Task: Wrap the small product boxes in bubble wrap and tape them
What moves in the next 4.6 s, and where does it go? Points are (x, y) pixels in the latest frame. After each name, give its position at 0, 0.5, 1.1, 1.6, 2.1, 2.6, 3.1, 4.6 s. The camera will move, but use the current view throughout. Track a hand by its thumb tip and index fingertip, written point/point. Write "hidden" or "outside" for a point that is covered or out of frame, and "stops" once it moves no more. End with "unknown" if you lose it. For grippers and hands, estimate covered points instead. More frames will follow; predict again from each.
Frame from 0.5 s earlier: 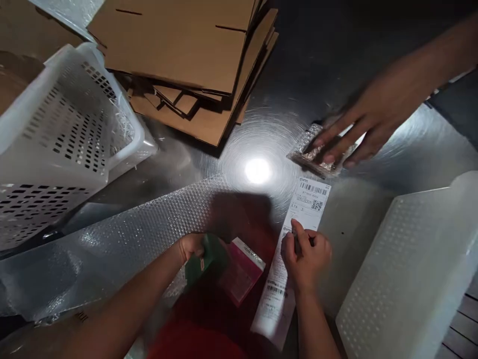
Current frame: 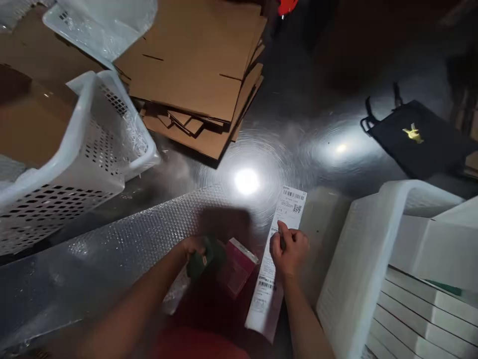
narrow green box: (200, 263) (206, 258) (186, 313) (131, 294) (150, 273) (147, 274) (146, 275) (151, 271)
wide green box: (218, 257) (223, 260) (213, 306) (147, 283) (162, 262) (160, 264) (159, 265) (163, 260)
flat pink box: (237, 267) (237, 267) (248, 302) (258, 302) (190, 241) (199, 231) (198, 233) (215, 252)
slim dark red box: (282, 240) hidden hidden hidden (180, 246) (188, 235) (188, 235) (202, 253)
right hand: (278, 233)/(277, 224) (267, 273)/(263, 249) (259, 315)/(253, 268) (259, 307)/(266, 278) (187, 243)/(201, 223) (190, 243)/(211, 222) (189, 243)/(210, 225) (204, 264)/(229, 246)

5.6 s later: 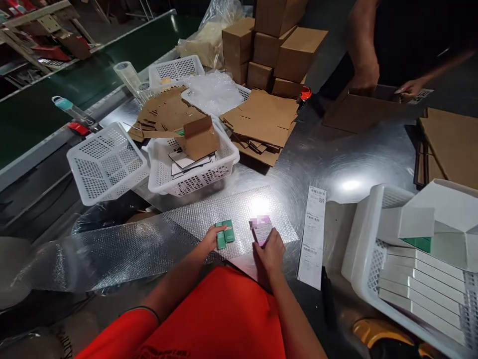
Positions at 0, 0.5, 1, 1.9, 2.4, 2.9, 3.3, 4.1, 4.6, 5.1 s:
narrow green box: (220, 236) (220, 237) (220, 237) (236, 243) (247, 245) (268, 226) (266, 227) (262, 233) stops
wide green box: (229, 231) (229, 231) (229, 231) (247, 236) (272, 232) (271, 239) (267, 238) (272, 234) (268, 227) (268, 226)
flat pink box: (263, 229) (262, 231) (264, 232) (269, 242) (269, 242) (269, 242) hidden hidden (260, 221) hidden
left hand: (228, 226)/(225, 225) (228, 226)/(225, 225) (228, 226)/(226, 225) (249, 234)/(245, 231) (251, 228)/(246, 234) (274, 227)/(271, 223) (269, 228)/(271, 223) (261, 235)/(261, 230) (259, 234)/(254, 230) unknown
right hand: (258, 240)/(272, 228) (258, 241)/(271, 230) (258, 245)/(276, 232) (245, 239)/(249, 229) (269, 233)/(275, 226) (272, 238)/(274, 242) (267, 234)/(271, 242) (266, 236)/(273, 231) (260, 237)/(271, 223) (260, 236)/(273, 223)

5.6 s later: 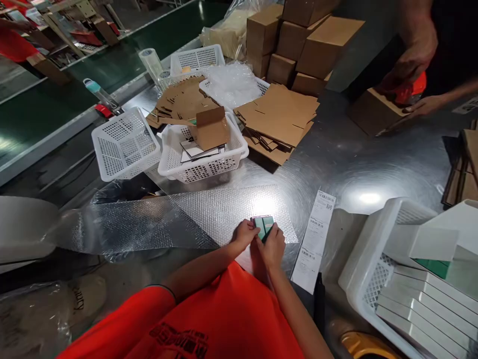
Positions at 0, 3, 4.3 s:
black utility knife: (319, 299) hidden (219, 211)
left hand: (259, 230)/(254, 226) (211, 219)/(206, 196) (207, 221)/(205, 196)

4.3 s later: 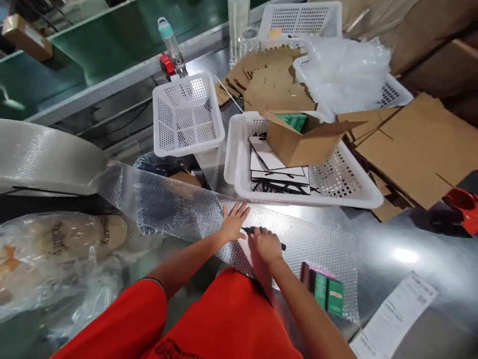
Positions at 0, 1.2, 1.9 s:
black utility knife: (266, 237) (388, 259) (371, 253)
left hand: (245, 239)/(251, 208) (250, 238)/(258, 213) (302, 294)/(313, 276)
right hand: (254, 235)/(257, 233) (390, 269)/(396, 264) (344, 294)/(346, 291)

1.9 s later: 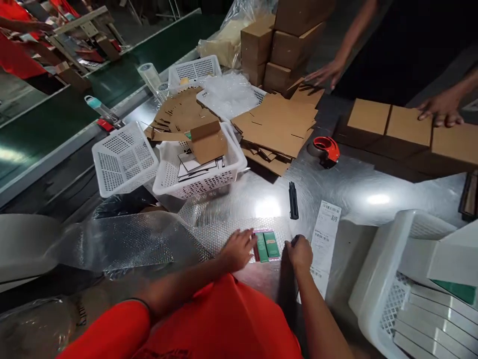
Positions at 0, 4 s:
wide green box: (272, 244) (243, 239)
left hand: (253, 254)/(257, 236) (241, 242)/(238, 237)
right hand: (289, 240)/(293, 238) (239, 243)/(255, 238)

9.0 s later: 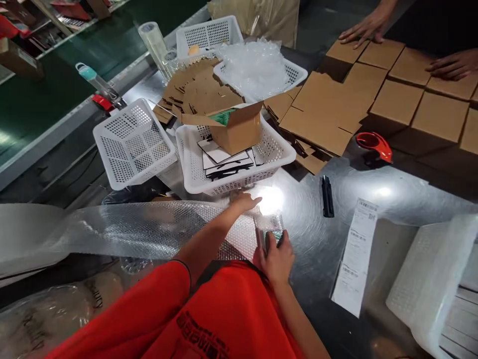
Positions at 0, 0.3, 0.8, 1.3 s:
bubble wrap sheet: (240, 231) (241, 233) (236, 226) (234, 221)

